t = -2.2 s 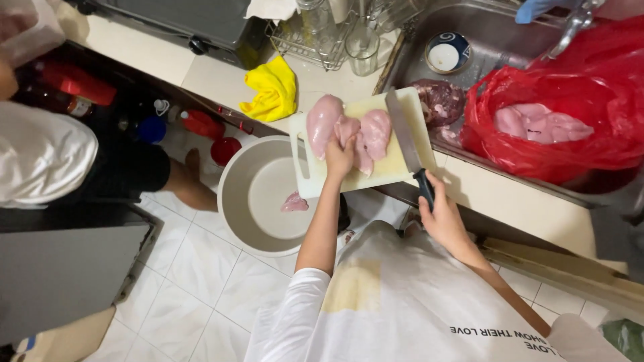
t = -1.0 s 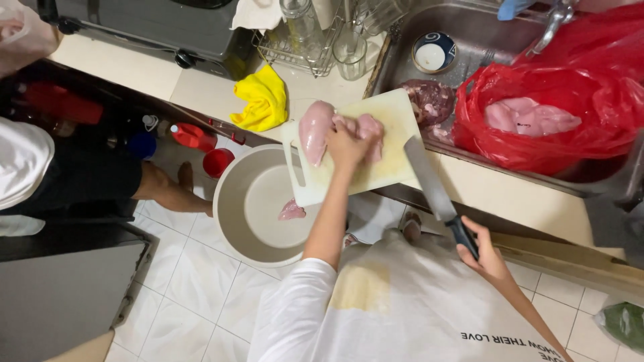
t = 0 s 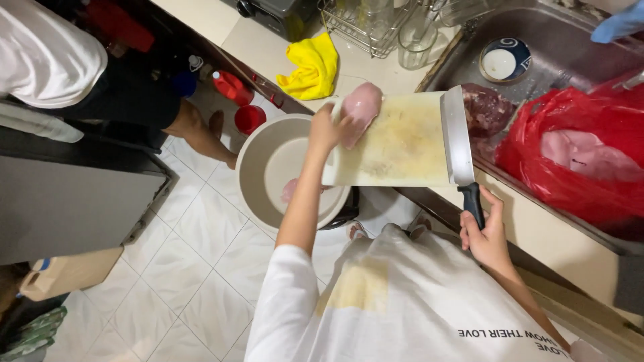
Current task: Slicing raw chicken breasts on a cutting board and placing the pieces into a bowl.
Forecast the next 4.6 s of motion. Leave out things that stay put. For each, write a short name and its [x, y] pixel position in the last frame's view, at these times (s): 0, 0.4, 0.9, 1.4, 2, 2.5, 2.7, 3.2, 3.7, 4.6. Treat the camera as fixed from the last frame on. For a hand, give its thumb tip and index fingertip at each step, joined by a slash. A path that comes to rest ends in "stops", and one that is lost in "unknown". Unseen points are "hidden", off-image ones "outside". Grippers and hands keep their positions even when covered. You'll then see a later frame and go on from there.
large knife with black handle: [462, 159] [501, 177] [505, 175] [459, 158] [409, 143] [430, 196] [464, 233] [407, 180] [383, 140] [399, 136]
small raw chicken fillet: [352, 166] [321, 186] stops
raw chicken breast: [360, 111] [371, 113] [418, 143] [412, 142] [405, 145] [407, 154] [400, 153] [404, 154] [400, 148] [393, 146]
small raw chicken strip: hidden hidden hidden hidden hidden hidden hidden hidden [382, 160] [293, 189]
left hand: [350, 116]/[334, 104] [377, 117]/[372, 100] [417, 149]/[402, 140] [407, 145]/[402, 131] [393, 151]/[387, 152] [387, 151]/[382, 153] [372, 155]/[363, 146] [391, 159]/[383, 157] [381, 157]/[374, 153] [310, 172]/[291, 178]
right hand: [468, 214]/[481, 188] [495, 234]/[518, 209] [501, 231]/[519, 207] [478, 213]/[486, 184] [432, 186]/[424, 155] [451, 244]/[460, 230] [497, 296]/[491, 250] [431, 229]/[426, 203] [403, 185]/[394, 161] [416, 186]/[416, 157]

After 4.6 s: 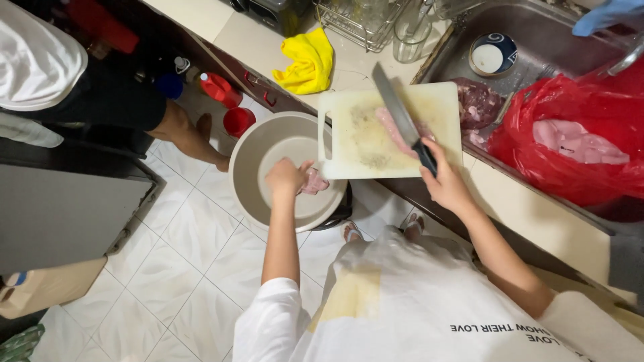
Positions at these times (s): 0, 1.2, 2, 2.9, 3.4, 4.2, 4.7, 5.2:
large knife with black handle: [406, 122] [487, 143] [447, 126] [474, 155] [514, 170] [466, 145] [469, 163] [471, 159]
raw chicken breast: [401, 132] [443, 129] [450, 118] [451, 119] [419, 145] [465, 132] stops
small raw chicken strip: [294, 183] [307, 187] stops
left hand: [313, 163]/[293, 170] [444, 143]/[449, 123] [427, 128]/[426, 100] [423, 126]/[420, 101] [413, 120]/[414, 118] [430, 117]/[438, 117] [507, 113]/[500, 109] [482, 130]/[492, 133]
right hand: [424, 171]/[423, 142] [502, 188]/[503, 173] [468, 162]/[467, 148] [491, 196]/[495, 179] [524, 223]/[542, 202] [475, 178]/[479, 158] [481, 202]/[481, 180] [480, 195]/[482, 171]

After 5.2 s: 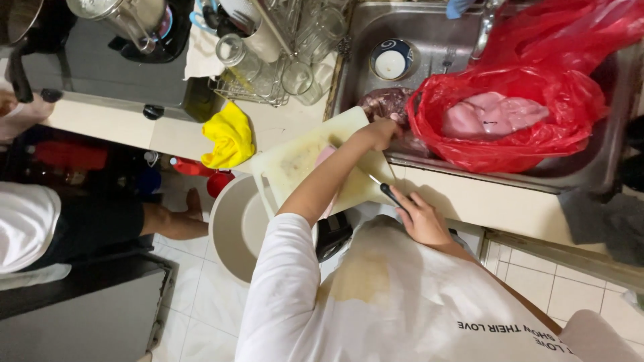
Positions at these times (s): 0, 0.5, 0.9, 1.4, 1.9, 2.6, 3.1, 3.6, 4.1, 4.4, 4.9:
large knife with black handle: [376, 181] [373, 153] [355, 165] [343, 162] [337, 172] [343, 201] [328, 193] [341, 236] [403, 246] [402, 226] [392, 205]
raw chicken breast: [328, 176] [328, 177] [323, 184] [322, 179] [319, 183] [318, 184] [319, 181] [324, 182] [318, 186] [318, 186] [322, 170]
thin raw chicken slice: hidden hidden hidden hidden hidden hidden hidden hidden [308, 171] [284, 193] [281, 241]
left hand: [391, 141]/[402, 139] [354, 170]/[343, 149] [335, 167]/[320, 145] [331, 166]/[317, 144] [328, 166]/[315, 145] [325, 168]/[311, 147] [325, 167]/[312, 146] [319, 159]/[306, 141] [311, 184]/[298, 173] [272, 188]/[273, 187] [328, 181]/[318, 171]
right hand: [398, 211]/[390, 189] [401, 187]/[398, 166] [387, 192]/[383, 176] [368, 193]/[365, 176] [364, 206]/[361, 189] [369, 233]/[364, 215] [351, 214]/[346, 199] [368, 266]/[363, 246] [440, 290]/[437, 263] [436, 271]/[438, 245] [424, 248]/[426, 227]

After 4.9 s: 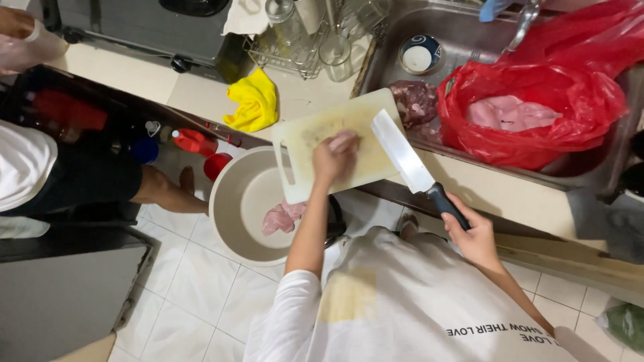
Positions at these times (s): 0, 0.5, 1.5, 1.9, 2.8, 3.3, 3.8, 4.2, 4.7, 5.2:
large knife with black handle: [418, 173] [520, 154] [606, 141] [598, 142] [563, 124] [484, 132] [455, 135] [367, 136] [401, 130] [422, 139]
raw chicken breast: [342, 144] [291, 185] [274, 194] stops
large raw chicken breast: [509, 114] [509, 114] [510, 116] [513, 117] [470, 51] [315, 133] [344, 133] [343, 137] [348, 130] [364, 100]
left hand: [352, 150]/[343, 140] [327, 149]/[313, 135] [488, 127]/[489, 122] [486, 129]/[490, 129] [481, 30]/[482, 20] [330, 114]/[340, 115] [323, 147]/[303, 146] [340, 137]/[318, 137] [332, 129]/[323, 131] [347, 90]/[342, 73]
right hand: [444, 216]/[449, 196] [518, 211]/[538, 192] [569, 193]/[592, 194] [565, 199]/[592, 195] [530, 186]/[550, 182] [471, 190]/[486, 179] [439, 187]/[450, 172] [384, 176]/[385, 146] [409, 174]/[414, 148] [428, 186]/[435, 158]

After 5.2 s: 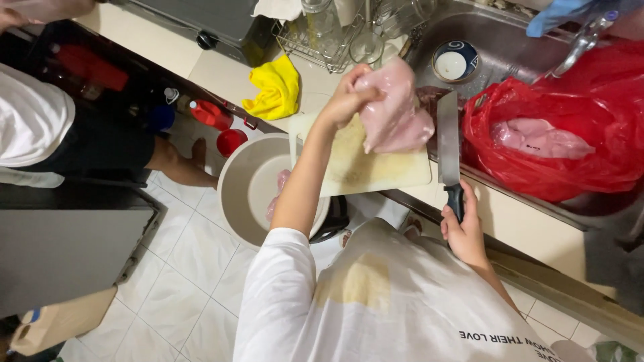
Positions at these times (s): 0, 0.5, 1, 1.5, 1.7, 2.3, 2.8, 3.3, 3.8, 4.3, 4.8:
large knife with black handle: [450, 159] [413, 161] [366, 160] [344, 157] [329, 148] [322, 147] [374, 196] [400, 208] [437, 216] [417, 179] [367, 147]
large raw chicken breast: [394, 108] [364, 126] [366, 124] [363, 126] [362, 127] [368, 129] [368, 129] [368, 129] [369, 132] [379, 130] [362, 126]
left hand: [379, 98]/[377, 78] [353, 148]/[345, 150] [340, 154]/[345, 159] [333, 159]/[334, 161] [331, 158]/[333, 161] [321, 159]/[323, 163] [369, 118]/[367, 119] [405, 105]/[395, 99] [362, 125]/[354, 105] [370, 128]/[359, 123] [346, 133]/[333, 127]
right hand: [448, 209]/[459, 181] [424, 208]/[429, 181] [396, 193]/[386, 167] [379, 182]/[363, 164] [361, 181]/[349, 161] [355, 185]/[344, 165] [400, 239]/[397, 217] [418, 248]/[413, 222] [445, 266]/[455, 231] [423, 205]/[427, 182] [387, 192]/[383, 168]

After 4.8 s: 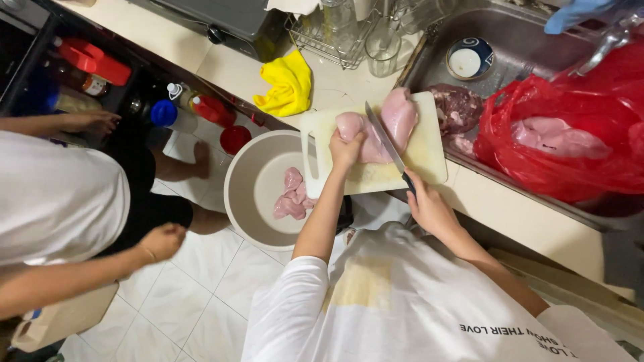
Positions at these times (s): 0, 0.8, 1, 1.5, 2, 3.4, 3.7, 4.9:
large knife with black handle: [390, 149] [369, 123] [385, 155] [438, 170] [470, 156] [423, 134] [423, 134] [378, 124]
large raw chicken breast: [380, 127] [380, 120] [379, 124] [391, 121] [382, 122] [390, 123] [390, 117] [368, 133]
left hand: [364, 134]/[350, 127] [363, 134]/[347, 119] [360, 131]/[345, 116] [347, 124]/[326, 105] [388, 125]/[378, 113] [390, 129]/[380, 119] [404, 127]/[385, 107] [367, 127]/[359, 116]
right hand: [410, 195]/[407, 170] [391, 170]/[385, 147] [410, 205]/[403, 183] [452, 222]/[456, 193] [463, 203]/[473, 176] unknown

